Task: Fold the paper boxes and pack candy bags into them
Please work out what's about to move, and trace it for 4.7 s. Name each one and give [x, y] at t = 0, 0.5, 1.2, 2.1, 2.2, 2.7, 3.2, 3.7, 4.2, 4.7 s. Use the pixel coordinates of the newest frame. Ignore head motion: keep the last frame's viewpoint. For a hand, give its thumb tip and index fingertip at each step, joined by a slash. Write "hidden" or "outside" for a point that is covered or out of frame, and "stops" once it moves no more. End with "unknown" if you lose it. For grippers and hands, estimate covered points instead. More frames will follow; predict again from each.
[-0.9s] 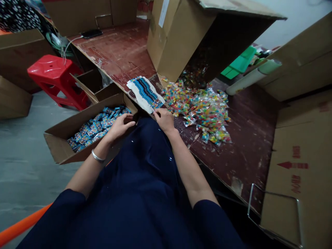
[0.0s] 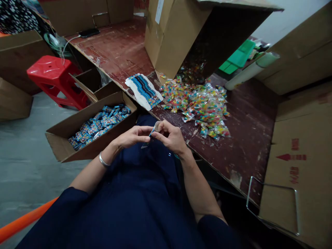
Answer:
small clear bag of colorful candy: hidden hidden hidden hidden hidden hidden [192, 117] [167, 128] [166, 127] hidden
left hand: [152, 139]/[157, 135] [153, 127]/[148, 124] [156, 134]/[150, 126] [154, 133]/[155, 125] [154, 133]/[155, 126] [153, 138]/[153, 127] [153, 136]/[151, 133] [151, 135]/[155, 131] [154, 137]/[157, 134] [155, 139]/[158, 134]
right hand: [150, 134]/[160, 135] [156, 127]/[158, 128] [159, 126]/[163, 126] [154, 127]/[157, 127] [155, 127]/[157, 126] [185, 114]/[191, 113] [192, 115]/[190, 120] [173, 128]/[178, 135] [168, 127]/[169, 131] [164, 128]/[164, 132]

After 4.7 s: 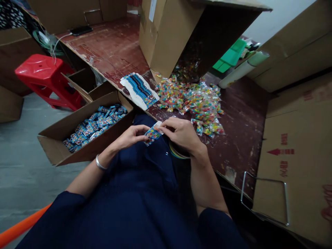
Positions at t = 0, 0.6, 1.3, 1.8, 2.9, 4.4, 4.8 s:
small blue printed paper box: hidden hidden hidden hidden [148, 108] [151, 131] [149, 135]
left hand: [152, 139]/[154, 134] [157, 139]/[154, 128] [153, 135]/[147, 122] [152, 136]/[152, 121] [136, 114]/[137, 121] [152, 132]/[148, 120] [153, 134]/[144, 123]
right hand: [160, 127]/[160, 131] [157, 130]/[155, 129] [153, 124]/[156, 125] [155, 124]/[156, 128] [152, 115]/[149, 116] [155, 126]/[156, 120] [157, 124]/[160, 123]

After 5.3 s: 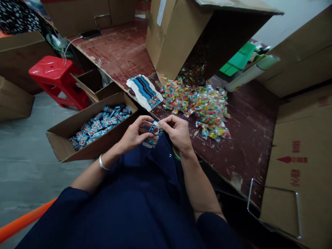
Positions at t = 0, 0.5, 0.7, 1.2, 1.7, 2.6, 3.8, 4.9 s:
small blue printed paper box: [153, 135] [153, 137] [153, 137] [153, 143] [141, 143] [157, 133] [157, 134] [152, 127]
small clear bag of colorful candy: [182, 122] [182, 122] [182, 122] [182, 122] [184, 122] [167, 125] hidden hidden
left hand: [154, 136]/[152, 122] [155, 138]/[156, 122] [155, 138]/[156, 122] [156, 141]/[150, 134] [139, 143]/[145, 141] [157, 139]/[153, 134] [158, 138]/[155, 123] [148, 131]/[150, 118]
right hand: [158, 121]/[161, 125] [156, 126]/[162, 129] [156, 125]/[162, 129] [156, 132]/[155, 132] [178, 122]/[179, 122] [168, 121]/[170, 124] [161, 125]/[163, 127] [156, 129]/[156, 124]

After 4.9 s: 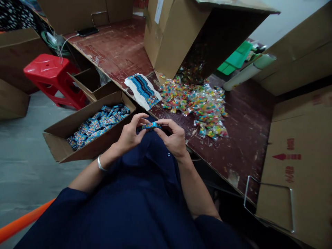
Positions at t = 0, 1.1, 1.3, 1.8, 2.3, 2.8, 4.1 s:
small blue printed paper box: hidden [145, 112] [141, 120] [155, 132] [151, 128] [152, 134] [152, 138]
left hand: [147, 130]/[148, 117] [137, 111]/[141, 119] [137, 113]/[144, 120] [155, 141]/[159, 137] [152, 128]/[148, 123] [156, 138]/[153, 126] [155, 139]/[155, 127]
right hand: [155, 128]/[155, 123] [152, 120]/[148, 120] [146, 139]/[141, 139] [152, 133]/[160, 134] [155, 127]/[154, 127] [158, 127]/[158, 127] [157, 130]/[158, 132]

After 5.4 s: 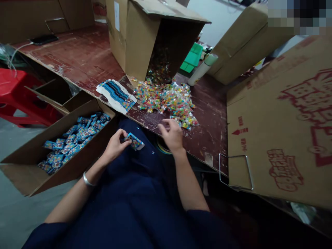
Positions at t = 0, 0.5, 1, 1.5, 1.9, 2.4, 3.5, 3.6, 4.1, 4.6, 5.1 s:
small blue printed paper box: [134, 142] [130, 146] [137, 145] [137, 143] [136, 141] [136, 145] [137, 150] [136, 153] [136, 145] [132, 135] [130, 133]
small clear bag of colorful candy: hidden [177, 127] [147, 139] hidden hidden hidden hidden hidden hidden hidden hidden
left hand: [132, 141]/[126, 138] [131, 148]/[132, 143] [139, 148]/[139, 143] [139, 143]/[135, 131] [137, 139]/[137, 131] [138, 142]/[131, 131] [135, 141]/[134, 138] [134, 142]/[132, 140] [136, 143]/[135, 134] [131, 140]/[129, 127] [126, 138]/[130, 128]
right hand: [159, 125]/[160, 121] [177, 127]/[178, 126] [148, 138]/[147, 136] [141, 135]/[139, 139] [138, 140]/[140, 127] [140, 136]/[141, 131] [135, 142]/[137, 139] [135, 144]/[136, 140] [136, 135]/[137, 136] [136, 133]/[135, 131] [134, 130]/[134, 134]

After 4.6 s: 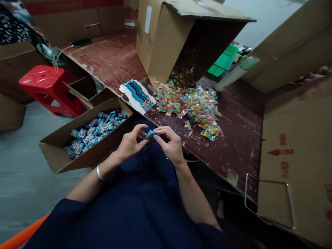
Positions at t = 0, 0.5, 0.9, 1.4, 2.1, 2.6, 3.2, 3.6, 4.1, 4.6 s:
stack of flat blue and white box blanks: [137, 95] [137, 95] [137, 95] [137, 95] [134, 94] [141, 98] [144, 98] [146, 100] [151, 102] [155, 103]
left hand: [149, 140]/[147, 128] [144, 138]/[148, 129] [141, 136]/[144, 125] [116, 125]/[115, 117] [130, 105]/[130, 102] unknown
right hand: [154, 135]/[154, 133] [153, 132]/[152, 135] [166, 124]/[163, 126] [147, 116]/[149, 110] [137, 97]/[138, 89] [131, 98]/[132, 90] [146, 115]/[148, 102] [150, 119]/[151, 105] [166, 126]/[167, 116] [172, 130]/[167, 128]

